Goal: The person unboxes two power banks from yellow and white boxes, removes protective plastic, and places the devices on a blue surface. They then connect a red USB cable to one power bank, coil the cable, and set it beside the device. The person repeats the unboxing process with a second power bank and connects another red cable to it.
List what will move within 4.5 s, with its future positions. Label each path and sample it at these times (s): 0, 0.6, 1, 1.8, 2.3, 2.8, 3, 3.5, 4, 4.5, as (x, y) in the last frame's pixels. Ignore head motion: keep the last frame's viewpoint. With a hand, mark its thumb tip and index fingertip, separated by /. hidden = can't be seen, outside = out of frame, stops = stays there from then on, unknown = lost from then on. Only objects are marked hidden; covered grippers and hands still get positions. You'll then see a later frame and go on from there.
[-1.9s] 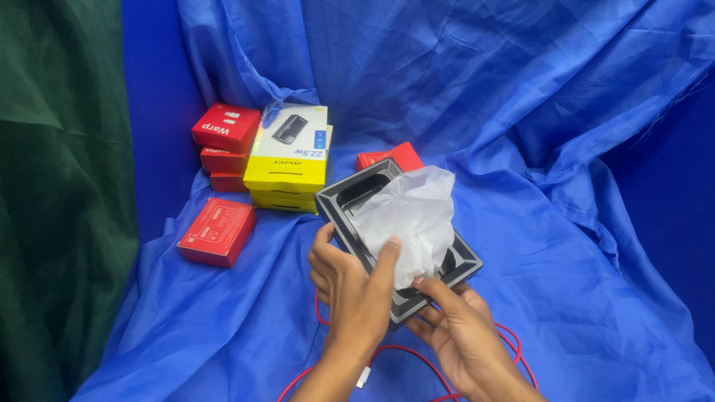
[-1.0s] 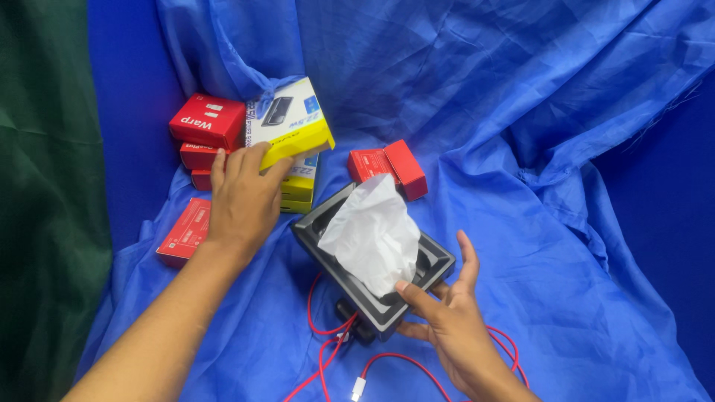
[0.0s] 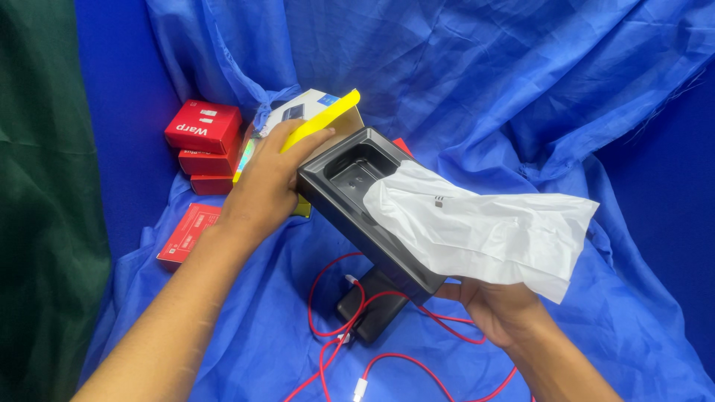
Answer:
black plastic tray: (382, 214) (380, 211) (384, 214) (381, 202) (352, 202) (365, 210) (369, 210) (369, 246) (360, 230) (364, 253)
white translucent plastic bag: (480, 229) (476, 225) (475, 199) (465, 199) (427, 202) (432, 205) (436, 208) (473, 286) (483, 224) (401, 237)
yellow and white power bank box: (302, 130) (299, 131) (298, 129) (297, 129) (299, 128) (295, 140) (300, 142) (336, 161) (334, 163) (346, 162)
left hand: (295, 184)/(330, 132) (299, 201)/(340, 132) (311, 197)/(341, 144) (282, 182)/(334, 142) (276, 159)/(274, 162) (301, 186)/(295, 191) (280, 161)/(287, 183) (318, 164)/(307, 167) (312, 159)/(317, 167) (321, 161)/(315, 168)
right hand: (457, 245)/(440, 232) (464, 234)/(446, 216) (465, 217)/(446, 209) (448, 221)/(438, 206) (401, 232)/(399, 212) (409, 225)/(406, 210) (418, 235)/(413, 218) (422, 260)/(435, 226) (444, 263)/(458, 228) (406, 273)/(412, 233)

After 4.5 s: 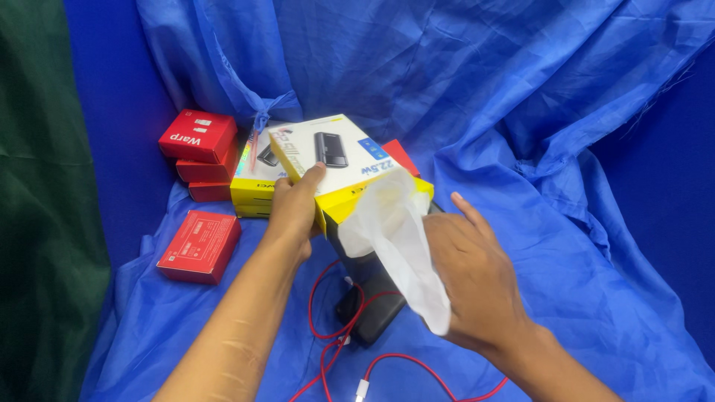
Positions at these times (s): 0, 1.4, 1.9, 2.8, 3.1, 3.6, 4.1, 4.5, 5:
black plastic tray: (364, 257) (371, 256) (374, 254) (394, 233) (405, 221) (422, 201) (424, 194) (410, 197) (407, 189)
white translucent plastic bag: (400, 240) hidden (378, 235) hidden hidden hidden hidden hidden hidden
yellow and white power bank box: (344, 168) (369, 182) (343, 178) (373, 179) (394, 186) (419, 206) (420, 214) (407, 223) (403, 221)
left hand: (319, 166)/(313, 174) (340, 180)/(336, 188) (314, 173)/(320, 181) (337, 171)/(354, 178) (359, 175)/(378, 192) (386, 171)/(364, 167) (383, 179)/(382, 174) (366, 174)/(374, 180) (348, 168)/(373, 163)
right hand: (406, 276)/(410, 236) (362, 284)/(374, 251) (374, 284)/(379, 227) (401, 240)/(465, 165) (422, 218)/(450, 171) (466, 183)/(447, 181) (475, 174)/(449, 177) (454, 181)/(442, 174) (466, 181)/(441, 167)

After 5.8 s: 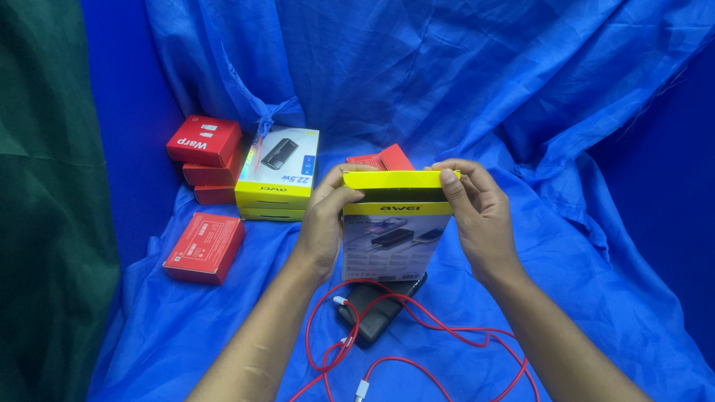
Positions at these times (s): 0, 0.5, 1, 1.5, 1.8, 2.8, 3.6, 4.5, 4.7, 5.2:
yellow and white power bank box: (394, 227) (393, 230) (387, 238) (379, 237) (380, 240) (396, 235) (383, 220) (360, 224) (358, 214) (358, 206)
small red box: (395, 157) (395, 157) (395, 157) (395, 157) (395, 157) (395, 157) (395, 157) (381, 133) (376, 127) (372, 118)
left hand: (356, 192)/(374, 172) (362, 173)/(379, 176) (361, 182)/(374, 182) (352, 203)/(368, 195) (369, 213)/(364, 187) (374, 233)/(350, 229) (368, 264)/(349, 230) (345, 243)/(323, 234) (345, 236)/(323, 228) (346, 230)/(325, 220)
right hand: (447, 175)/(434, 169) (443, 186)/(428, 174) (433, 188)/(419, 177) (424, 207)/(408, 188) (409, 216)/(409, 183) (455, 226)/(444, 214) (417, 260)/(409, 253) (379, 211)/(385, 177) (375, 188)/(389, 159) (368, 170)/(380, 161)

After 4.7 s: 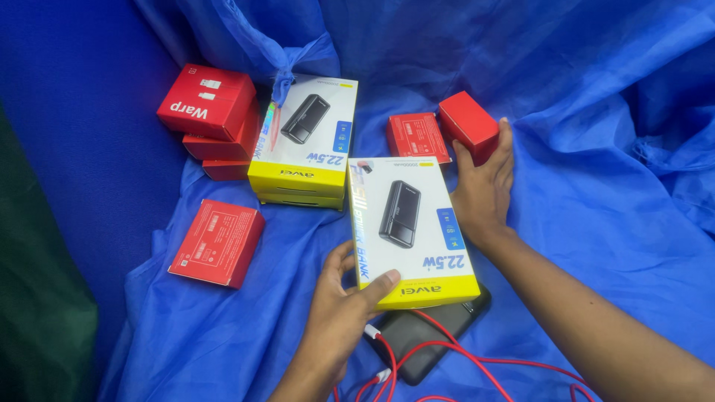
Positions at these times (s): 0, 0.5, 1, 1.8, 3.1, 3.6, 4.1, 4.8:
yellow and white power bank box: (411, 231) (412, 219) (408, 202) (417, 191) (415, 194) (422, 182) (423, 171) (425, 175)
small red box with printed label: (418, 137) (418, 137) (414, 111) (405, 98) (391, 97) (407, 82) (407, 123) (391, 130)
small red box: (469, 125) (462, 106) (466, 101) (449, 87) (429, 87) (461, 65) (457, 93) (436, 121)
left hand: (392, 272)/(359, 241) (393, 261)/(362, 229) (403, 229)/(369, 208) (411, 226)/(377, 199) (417, 227)/(379, 200) (417, 214)/(382, 195) (395, 174)/(382, 153) (403, 142)/(372, 137)
right hand: (432, 176)/(457, 136) (424, 149)/(441, 135) (446, 124)/(453, 122) (381, 127)/(433, 118) (370, 125)/(416, 120) (397, 120)/(442, 98) (399, 167)/(450, 124) (435, 152)/(454, 97)

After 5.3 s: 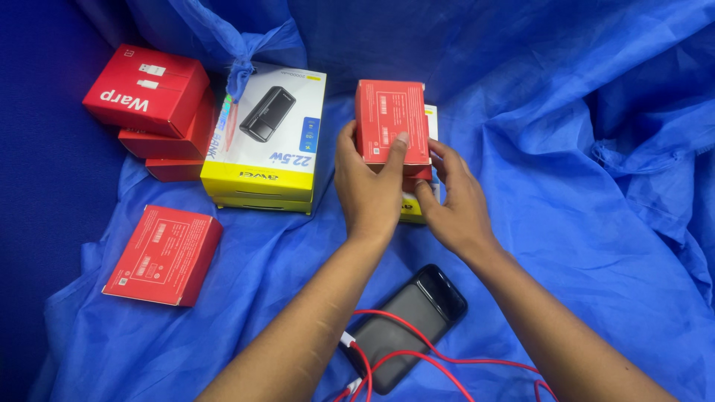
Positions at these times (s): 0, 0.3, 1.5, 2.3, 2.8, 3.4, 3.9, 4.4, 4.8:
small red box with printed label: (392, 123) (406, 125) (416, 152) stops
small red box: (414, 175) (416, 178) (409, 211) stops
black power bank: (404, 326) (404, 326) (404, 326) (404, 326) (414, 330) (409, 325) (410, 282) (319, 269) (304, 307)
red USB cable: (429, 348) (429, 348) (429, 348) (429, 348) (429, 348) (429, 348) (429, 348) (356, 331) (374, 334)
left hand: (402, 136)/(360, 121) (388, 135)/(355, 134) (393, 345)/(355, 290) outside/(346, 355) (393, 342)/(375, 330) (423, 366)/(376, 315) (452, 354)/(421, 289) (355, 320)/(321, 261) (316, 342)/(307, 297)
right hand: (421, 184)/(429, 140) (424, 181)/(452, 134) (441, 329)/(453, 288) outside/(490, 360) (454, 345)/(444, 342) (425, 328)/(422, 322) (439, 297)/(448, 259) (390, 398)/(374, 384) outside

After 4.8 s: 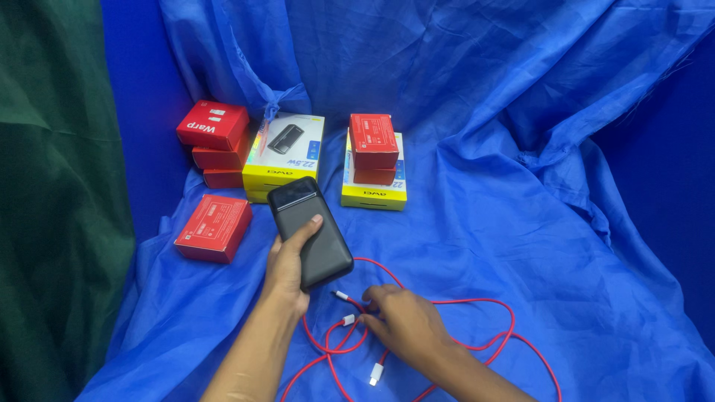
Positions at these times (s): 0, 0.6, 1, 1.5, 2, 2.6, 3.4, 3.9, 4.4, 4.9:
black power bank: (311, 232) (319, 221) (340, 202) (370, 259) (372, 229) (328, 211) (341, 232) (345, 232) (331, 224) (331, 185)
red USB cable: (363, 293) (382, 286) (396, 292) (426, 290) (390, 306) (381, 314) (385, 311) (386, 301) (384, 301) (386, 279)
left hand: (318, 220)/(312, 215) (318, 215)/(335, 204) (333, 192)/(358, 184) (360, 225)/(406, 251) (299, 195)/(358, 214) (268, 177)/(326, 181) (289, 217)/(345, 202) (290, 208)/(345, 199) (284, 190)/(331, 190) (278, 153)/(330, 152)
right hand: (361, 319)/(367, 300) (403, 268)/(395, 263) (419, 260)/(402, 264) (463, 189)/(413, 221) (428, 213)/(418, 240) (394, 259)/(374, 258) (395, 244)/(376, 255) (402, 237)/(385, 248) (398, 244)/(382, 254) (404, 217)/(391, 233)

